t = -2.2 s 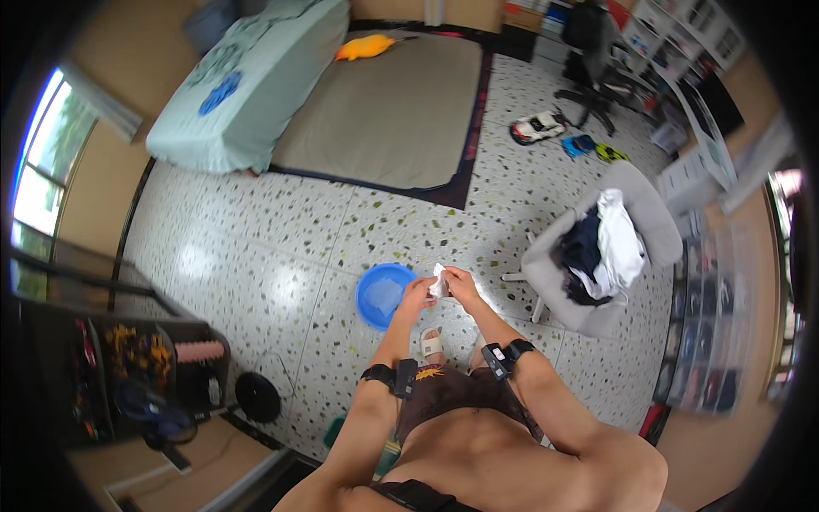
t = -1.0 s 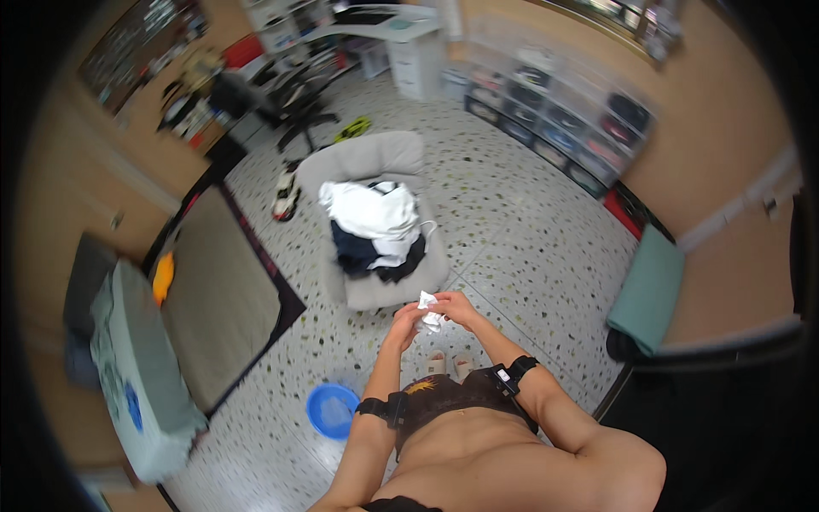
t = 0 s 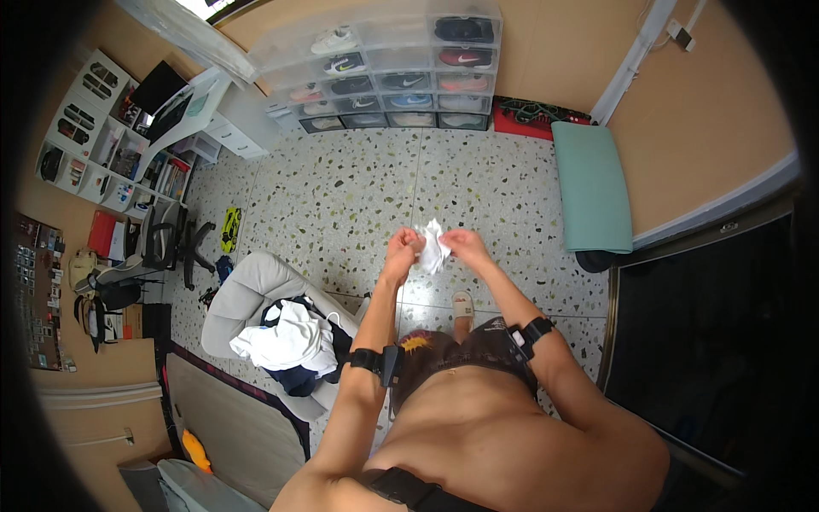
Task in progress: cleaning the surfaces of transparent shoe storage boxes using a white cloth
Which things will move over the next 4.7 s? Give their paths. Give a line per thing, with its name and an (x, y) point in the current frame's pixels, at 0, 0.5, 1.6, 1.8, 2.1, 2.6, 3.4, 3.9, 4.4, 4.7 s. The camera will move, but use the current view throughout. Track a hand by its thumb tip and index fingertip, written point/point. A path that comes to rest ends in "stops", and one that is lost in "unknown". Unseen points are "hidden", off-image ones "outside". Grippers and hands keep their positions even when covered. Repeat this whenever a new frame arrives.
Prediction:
white cloth: (431, 246) (425, 166) (472, 88) (457, 80) (461, 58) (469, 72) (472, 128) (466, 131) (463, 130) (457, 130)
left hand: (422, 235)/(413, 233) (403, 156)/(399, 141) (461, 81)/(470, 81) (456, 84)/(465, 84) (455, 65)/(464, 65) (465, 85)/(470, 87) (449, 129)/(456, 133) (460, 140)/(463, 142) (456, 124)/(463, 124) (447, 120)/(456, 121)
right hand: (441, 234)/(440, 234) (452, 157)/(451, 152) (455, 94)/(450, 98) (457, 87)/(454, 93) (455, 57)/(463, 60) (454, 52)/(463, 57) (467, 122)/(473, 122) (463, 125)/(468, 128) (470, 124)/(464, 120) (468, 126)/(460, 122)

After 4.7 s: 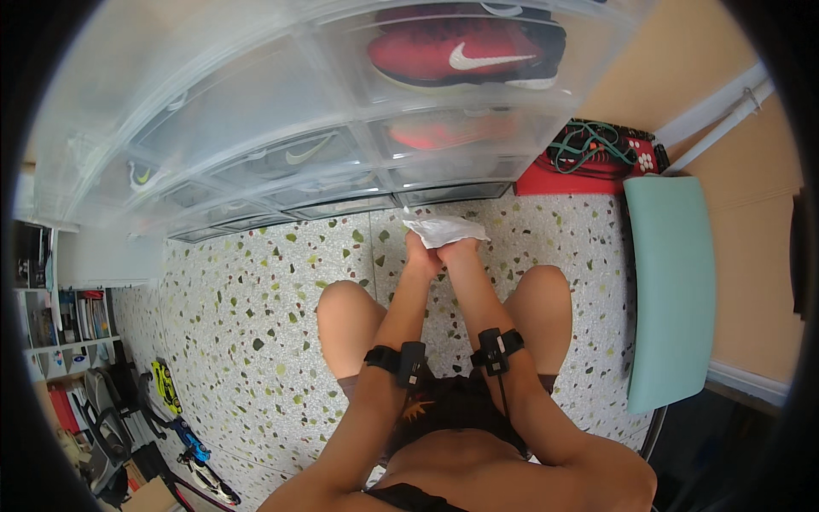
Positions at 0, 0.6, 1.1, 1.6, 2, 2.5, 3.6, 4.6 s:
white cloth: (444, 230) (417, 166) (394, 111) (401, 111) (401, 129) (397, 107) (398, 126) (407, 132)
left hand: (419, 215)/(439, 210) (378, 163)/(393, 146) (367, 117)/(385, 110) (365, 112)/(397, 141) (375, 134)/(404, 146) (368, 100)/(404, 122) (378, 117)/(407, 129) (389, 133)/(412, 158)
right hand: (465, 213)/(446, 202) (457, 144)/(438, 134) (437, 108)/(421, 102) (438, 99)/(416, 110) (431, 116)/(413, 127) (449, 83)/(413, 103) (431, 110)/(412, 123) (425, 128)/(416, 123)

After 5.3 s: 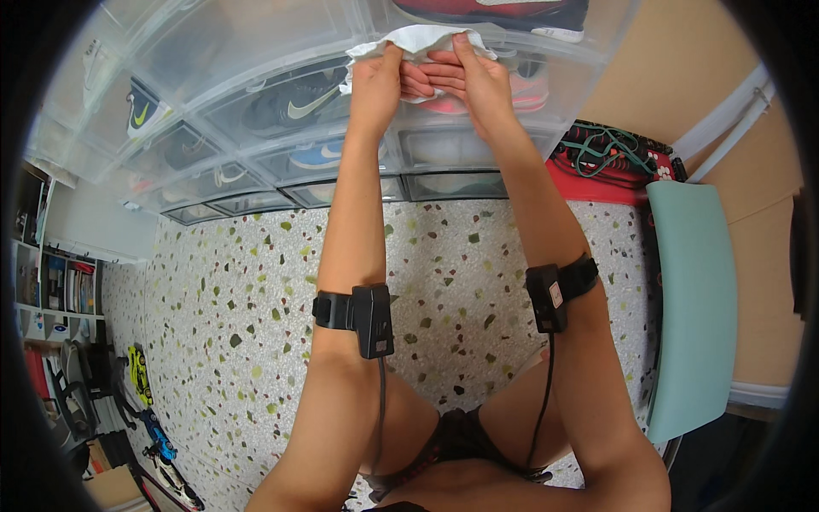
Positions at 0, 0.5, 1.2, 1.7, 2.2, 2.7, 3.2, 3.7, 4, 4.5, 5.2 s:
white cloth: (418, 40) (422, 86) (410, 34) (414, 92) (409, 52) (396, 47) (425, 79) (437, 71) (453, 56) (451, 65) (452, 52)
left hand: (395, 43)/(425, 74) (409, 85)/(429, 109) (403, 33)/(426, 61) (413, 89)/(432, 109) (405, 50)/(429, 78) (412, 41)/(433, 76) (438, 70)/(453, 101) (441, 68)/(459, 100) (453, 55)/(475, 89) (463, 63)/(475, 96) (474, 50)/(483, 84)
right hand: (461, 32)/(433, 52) (455, 69)/(435, 85) (453, 30)/(435, 36) (446, 81)/(435, 89) (445, 48)/(431, 56) (452, 48)/(437, 52) (473, 78)/(458, 82) (479, 69)/(465, 71) (494, 55)/(483, 58) (497, 67)/(482, 70) (507, 55)/(492, 57)

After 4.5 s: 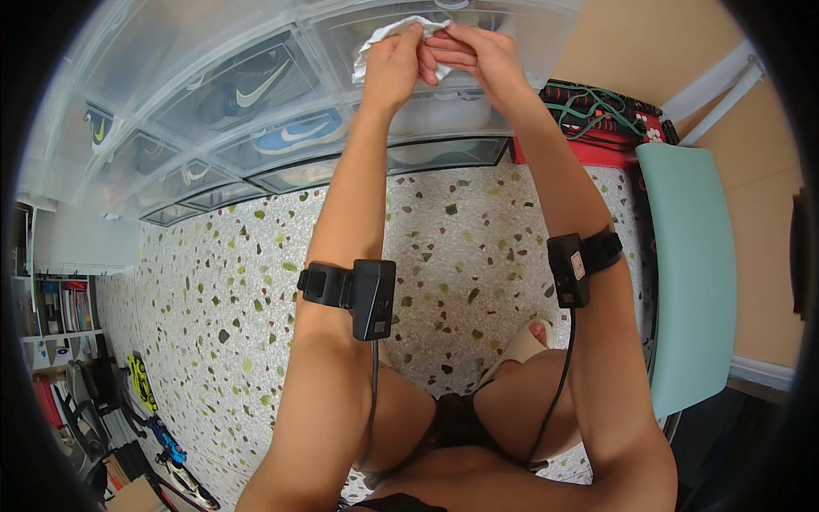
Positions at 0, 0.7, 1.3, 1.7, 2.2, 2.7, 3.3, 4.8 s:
white cloth: (402, 28) (399, 13) (413, 36) (429, 35) (430, 20) (448, 4) (449, 28) (484, 31)
left hand: (414, 24)/(432, 58) (422, 8)/(437, 44) (425, 38)/(434, 55) (432, 29)/(437, 55) outside/(434, 5) (435, 8)/(436, 31) (435, 33)/(437, 63) (477, 17)/(479, 34)
right hand: (453, 24)/(439, 30) (462, 10)/(447, 15) (443, 41)/(436, 46) (451, 41)/(444, 53) outside (458, 4)/(452, 14) (457, 36)/(449, 43) (529, 15)/(506, 22)

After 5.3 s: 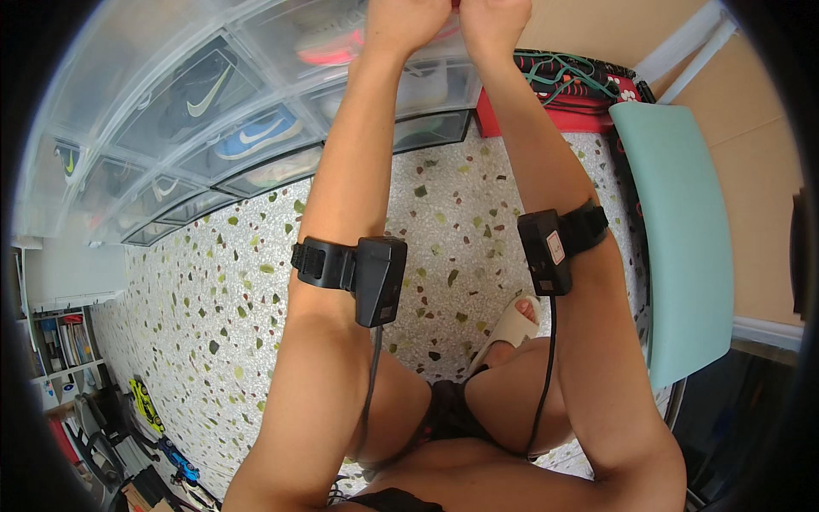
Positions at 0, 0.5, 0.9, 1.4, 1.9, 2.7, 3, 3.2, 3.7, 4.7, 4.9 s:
white cloth: (455, 12) (486, 24) outside (486, 4) (485, 16) (494, 17) (497, 18) (500, 18) (503, 20) (510, 23) (510, 23)
left hand: outside (454, 26)/(447, 31) outside/(455, 14) outside (466, 17)/(457, 36) outside outside/(459, 20) (480, 7)/(457, 32) outside/(468, 4) (489, 6)/(468, 32) (485, 10)/(471, 37)
right hand: outside (473, 27)/(460, 35) outside/(475, 1) outside (502, 16)/(483, 25) outside outside/(487, 8) (504, 14)/(492, 34) outside/(511, 6) (513, 14)/(499, 38) (508, 19)/(494, 44)

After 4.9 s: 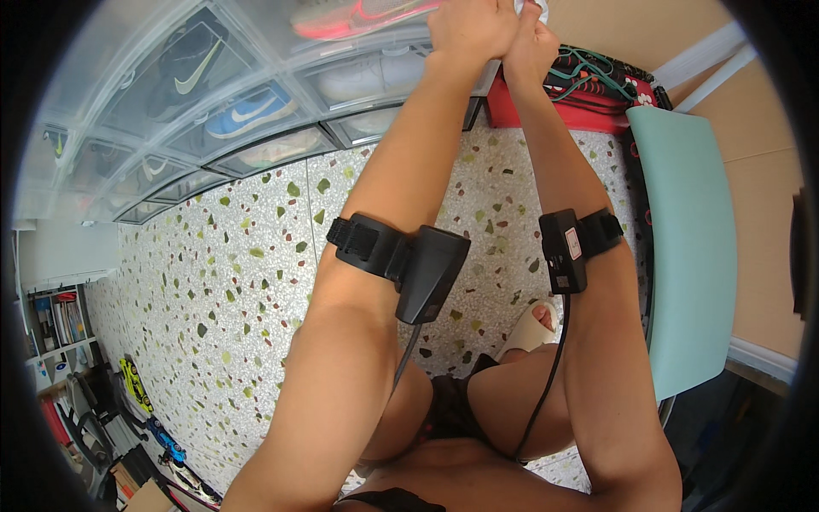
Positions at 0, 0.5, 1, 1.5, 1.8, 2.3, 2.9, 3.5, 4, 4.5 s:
white cloth: (532, 6) (537, 8) (542, 10) hidden hidden hidden hidden hidden hidden outside
left hand: outside/(488, 18) outside outside/(479, 7) outside outside outside outside outside outside outside/(376, 22)
right hand: (530, 3)/(512, 28) outside outside/(515, 13) outside outside outside outside outside outside outside/(370, 20)

